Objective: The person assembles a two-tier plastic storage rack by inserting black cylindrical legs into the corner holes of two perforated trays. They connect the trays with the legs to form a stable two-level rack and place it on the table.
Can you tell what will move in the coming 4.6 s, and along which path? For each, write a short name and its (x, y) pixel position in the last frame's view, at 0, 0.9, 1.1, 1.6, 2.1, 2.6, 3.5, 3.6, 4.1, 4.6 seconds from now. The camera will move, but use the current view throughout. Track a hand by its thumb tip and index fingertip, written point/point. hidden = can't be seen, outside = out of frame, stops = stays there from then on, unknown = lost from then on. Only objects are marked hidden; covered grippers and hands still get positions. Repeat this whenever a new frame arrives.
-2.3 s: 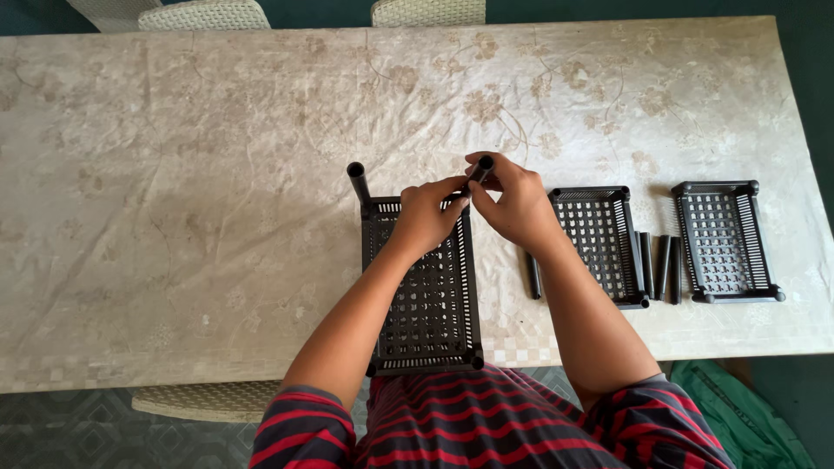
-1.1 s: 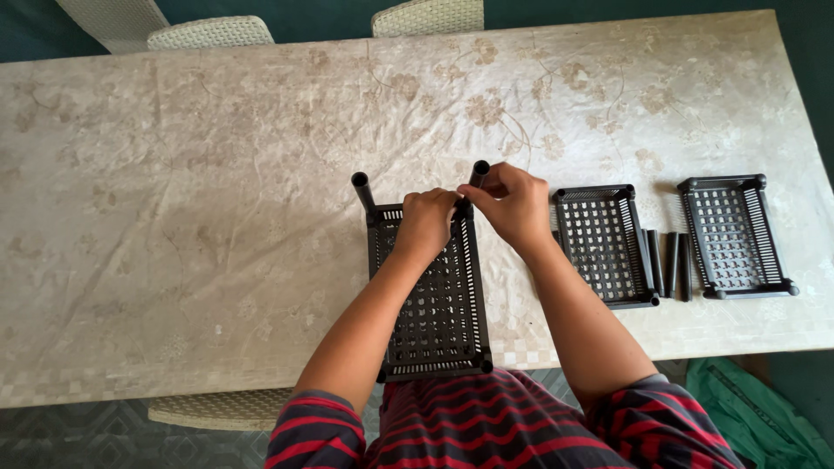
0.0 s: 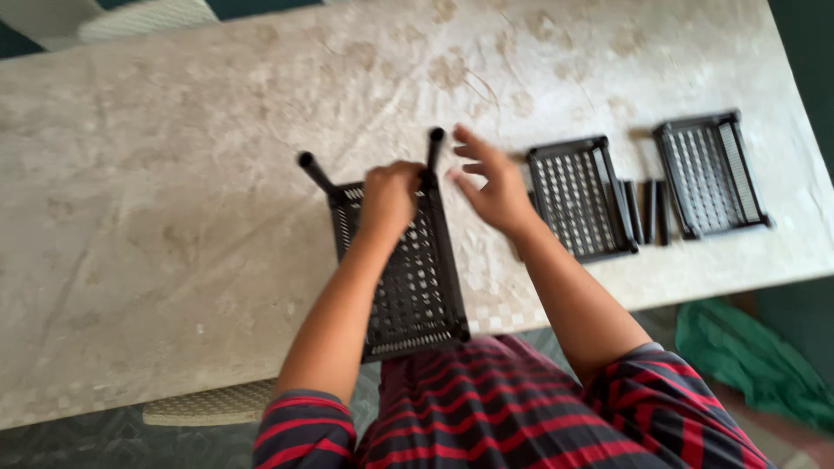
black cylindrical leg: hidden (508, 224) (528, 207) (443, 293) (434, 309) (405, 338) (378, 377) (383, 368) (388, 362) (392, 360)
left hand: (417, 179)/(426, 169) (399, 324)/(389, 307) (410, 339)/(383, 315) (421, 349)/(399, 318) (413, 347)/(401, 315) (417, 354)/(399, 324) (404, 345)/(394, 320) (402, 352)/(395, 322) (405, 346)/(396, 320) (408, 344)/(397, 320)
right hand: (457, 177)/(466, 137) (505, 241)/(509, 211) (520, 223)/(515, 203) (437, 311)/(433, 284) (424, 323)/(427, 299) (404, 350)/(412, 334) (379, 386)/(373, 339) (378, 372)/(386, 338) (381, 359)/(397, 330) (385, 362)/(394, 340)

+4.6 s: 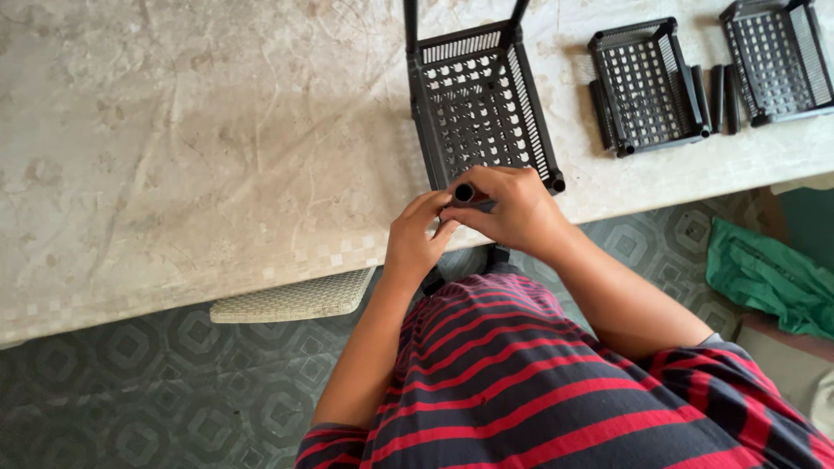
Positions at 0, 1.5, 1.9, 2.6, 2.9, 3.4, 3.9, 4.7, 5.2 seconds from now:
black cylindrical leg: (457, 201) (432, 201) stops
black cylindrical leg: (601, 115) (568, 127) (562, 144) (581, 141) (568, 164) (550, 182) (538, 179) (544, 181) (546, 179)
left hand: (460, 222)/(449, 196) (595, 176)/(601, 168) (531, 186)/(535, 172) (525, 215)/(520, 202) (524, 215)/(517, 184) (513, 208)/(520, 174) (520, 208)/(521, 182) stops
right hand: (446, 214)/(455, 191) (554, 168)/(564, 142) (546, 170)/(554, 160) (565, 162)/(560, 148) (548, 188)/(547, 166) (536, 197)/(534, 178) (523, 195)/(537, 173) (530, 197)/(538, 168) (529, 193)/(545, 169)

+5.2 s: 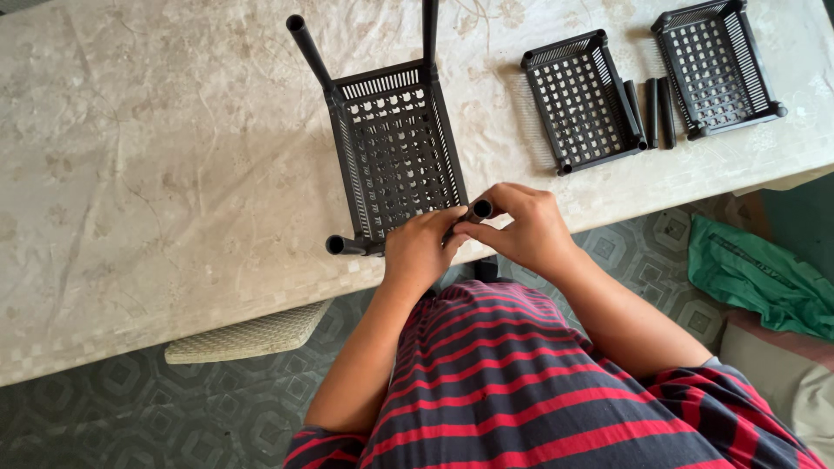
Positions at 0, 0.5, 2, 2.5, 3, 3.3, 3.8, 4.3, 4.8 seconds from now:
black cylindrical leg: (470, 216) (470, 218) (557, 196) (557, 196) hidden hidden hidden hidden hidden
black perforated tray: (581, 103) (581, 103) (576, 119) (609, 32) (503, 20) (460, 45) (453, 60) (458, 56) (442, 46)
left hand: (469, 235)/(462, 209) (469, 235)/(461, 212) (548, 211)/(529, 197) (575, 225)/(565, 175) (379, 149)/(366, 106) (387, 141)/(395, 113) (395, 129)/(411, 113) (407, 157)/(421, 141) (409, 214)/(413, 184)
right hand: (463, 227)/(478, 201) (462, 226)/(465, 205) (569, 183)/(564, 177) (645, 116)/(643, 99) (526, 174)/(491, 154) (465, 193)/(423, 167) (476, 200)/(431, 177) (476, 191)/(433, 167) (456, 180)/(407, 156)

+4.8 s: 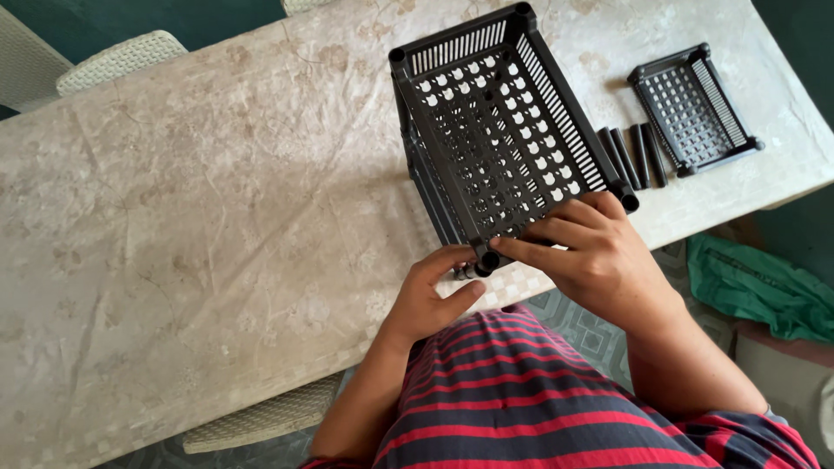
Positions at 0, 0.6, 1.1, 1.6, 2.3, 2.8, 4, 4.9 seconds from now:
black perforated tray: (506, 137) (489, 132) (509, 135) (508, 141) (506, 139) (503, 137) (497, 139) (529, 128)
left hand: (478, 287)/(479, 258) (477, 279)/(476, 254) (481, 269)/(479, 247) (489, 273)/(480, 249) (494, 263)/(471, 253) (495, 266)/(472, 254) (485, 266)/(469, 248) (542, 270)/(554, 241)
right hand: (543, 258)/(499, 241) (530, 258)/(490, 244) (536, 251)/(495, 242) (537, 254)/(497, 246) (531, 252)/(490, 243) (528, 253)/(485, 240) (527, 261)/(484, 260) (637, 225)/(680, 210)

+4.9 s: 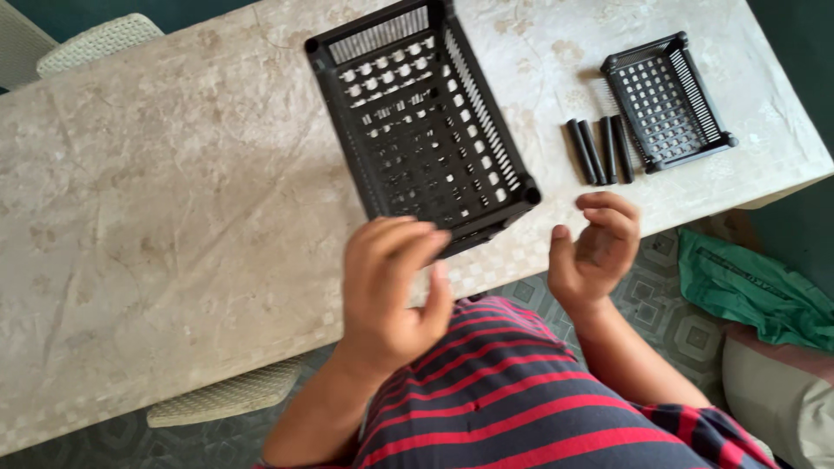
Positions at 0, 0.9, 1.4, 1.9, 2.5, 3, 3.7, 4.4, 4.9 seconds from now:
black perforated rack base: (427, 176) (427, 176) (427, 176) (427, 176) (427, 176) (388, 191) (403, 205) (398, 192) (398, 192)
black perforated tray: (420, 124) (421, 114) (424, 109) (423, 113) (428, 124) (371, 161) (398, 166) (379, 161) (385, 157)
left hand: (438, 264)/(438, 236) (506, 221)/(530, 171) (507, 219)/(529, 175) (509, 226)/(529, 178) (517, 295)/(540, 271) (417, 277)/(405, 266) (330, 256)/(318, 243) (471, 251)/(489, 206) (479, 244)/(503, 204)
right hand: (561, 222)/(595, 209) (499, 220)/(507, 201) (499, 226)/(510, 201) (510, 226)/(515, 210) (510, 232)/(505, 216) (431, 284)/(428, 278) (478, 233)/(494, 213) (476, 236)/(498, 216) (479, 237)/(483, 223)

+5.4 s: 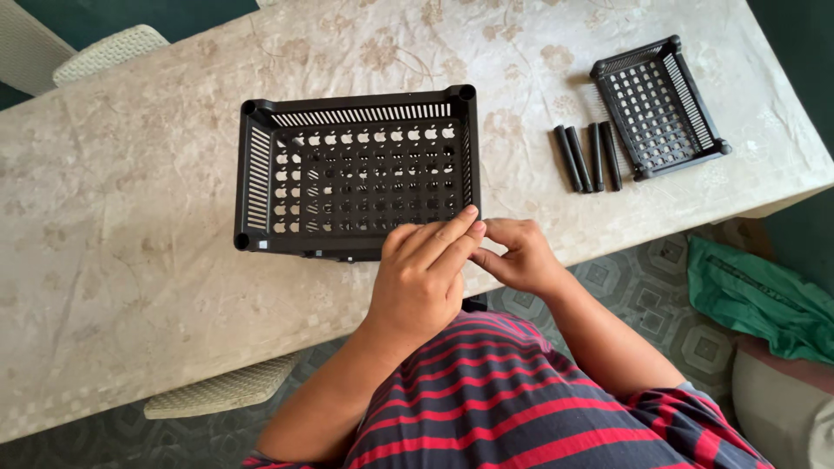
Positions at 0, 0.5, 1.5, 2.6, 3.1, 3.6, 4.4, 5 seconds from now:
black perforated rack base: (380, 202) (380, 202) (361, 195) stops
black perforated tray: (358, 172) (369, 174) (350, 150) (331, 143) (333, 145) (340, 154) (344, 154) (347, 155)
left hand: (455, 258)/(478, 226) (473, 266)/(482, 239) (346, 281)/(355, 249) (407, 255)/(425, 211) (414, 253)/(429, 214) (421, 252)/(435, 218) (426, 259)/(438, 220) (427, 269)/(439, 223)
right hand: (463, 253)/(472, 241) (489, 225)/(481, 203) (419, 261)/(446, 237) (433, 239)/(438, 220) (437, 234)/(451, 219) (442, 235)/(453, 222) (447, 235)/(456, 215) (451, 241)/(455, 231)

